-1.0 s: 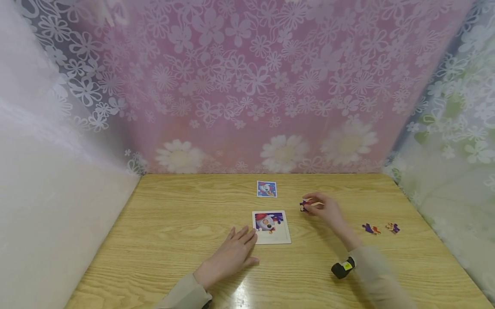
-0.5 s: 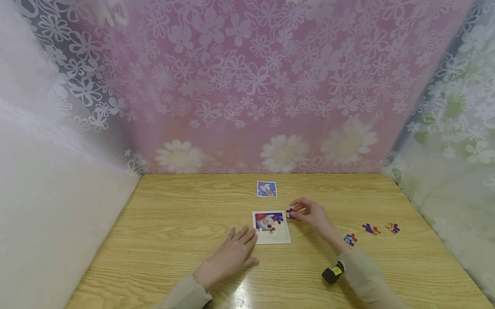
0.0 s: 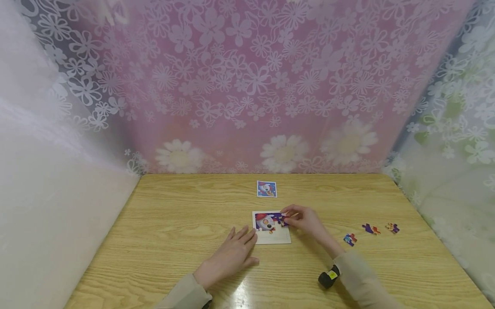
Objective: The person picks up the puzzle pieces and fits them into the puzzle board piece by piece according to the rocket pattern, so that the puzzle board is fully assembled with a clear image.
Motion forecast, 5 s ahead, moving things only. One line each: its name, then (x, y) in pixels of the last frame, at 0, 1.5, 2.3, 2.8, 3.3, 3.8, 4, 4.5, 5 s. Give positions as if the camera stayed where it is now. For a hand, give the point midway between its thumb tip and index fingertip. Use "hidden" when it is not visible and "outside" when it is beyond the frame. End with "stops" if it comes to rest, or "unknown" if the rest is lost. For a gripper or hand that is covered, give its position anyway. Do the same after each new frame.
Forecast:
right hand: (288, 216) (287, 217) (282, 219) (282, 221) (282, 224) (281, 224) (282, 224) (281, 225) (284, 215)

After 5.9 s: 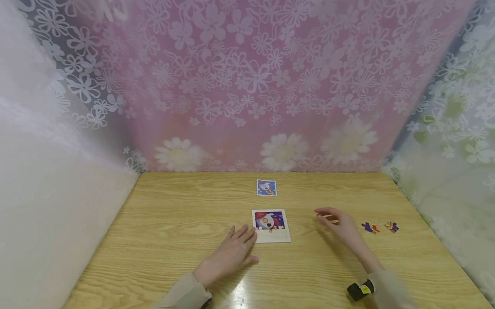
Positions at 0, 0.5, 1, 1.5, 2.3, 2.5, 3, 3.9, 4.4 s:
blue and red puzzle piece: (350, 238) (350, 238) (350, 237) (349, 235) (319, 223) (311, 223) (291, 220) (262, 234) (262, 235)
right hand: (321, 213) (348, 231) (351, 237) (351, 233) (324, 218) (316, 218) (295, 214) (266, 227) (265, 229)

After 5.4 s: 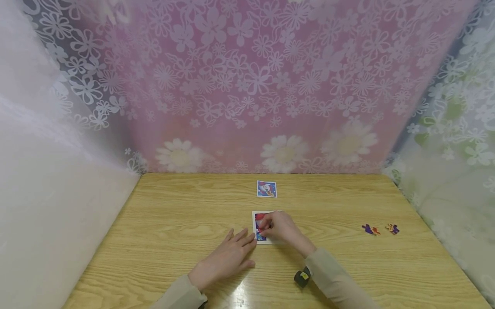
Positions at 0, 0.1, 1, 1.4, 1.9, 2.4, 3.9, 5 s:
long purple and orange puzzle piece: (370, 229) (370, 229) (370, 229) (370, 229) (370, 229) (370, 229) (370, 231) (345, 218)
right hand: (266, 231) (266, 231) (265, 231) (265, 229) (282, 214) (315, 210) (375, 232) (352, 217)

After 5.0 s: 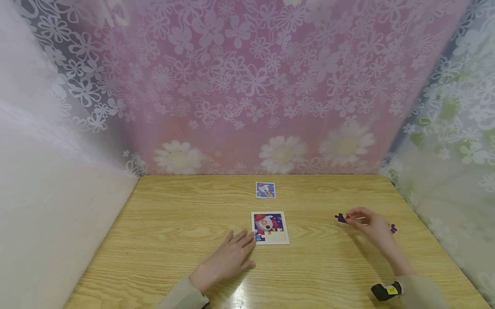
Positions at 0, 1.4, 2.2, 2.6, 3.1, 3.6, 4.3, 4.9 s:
long purple and orange puzzle piece: (343, 218) (289, 220) (269, 235) stops
right hand: (350, 217) (296, 217) (277, 231) (276, 231) (276, 233) (272, 231) (281, 221) (315, 208)

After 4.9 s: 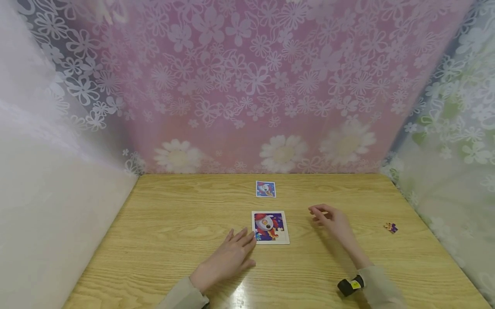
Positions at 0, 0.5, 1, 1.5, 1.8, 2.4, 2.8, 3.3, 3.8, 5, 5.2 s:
yellow and purple puzzle piece: (391, 227) (391, 227) (391, 227) (391, 227) (391, 226) (391, 227) (388, 218) (378, 212) (360, 205) (320, 201) (309, 203)
right hand: (316, 208) (358, 202) (386, 210) (394, 221) (393, 224) (395, 224) (395, 215) (383, 208) (365, 199) (325, 196) (315, 198)

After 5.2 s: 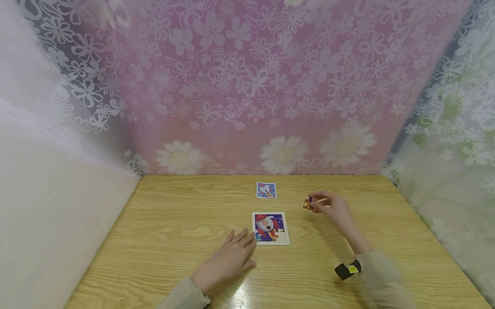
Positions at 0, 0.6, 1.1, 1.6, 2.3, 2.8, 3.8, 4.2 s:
yellow and purple puzzle piece: (309, 203) (290, 217) (280, 231) (279, 235) stops
right hand: (315, 199) (295, 215) (287, 228) (284, 232) (285, 233) (285, 234) (284, 232) (285, 224)

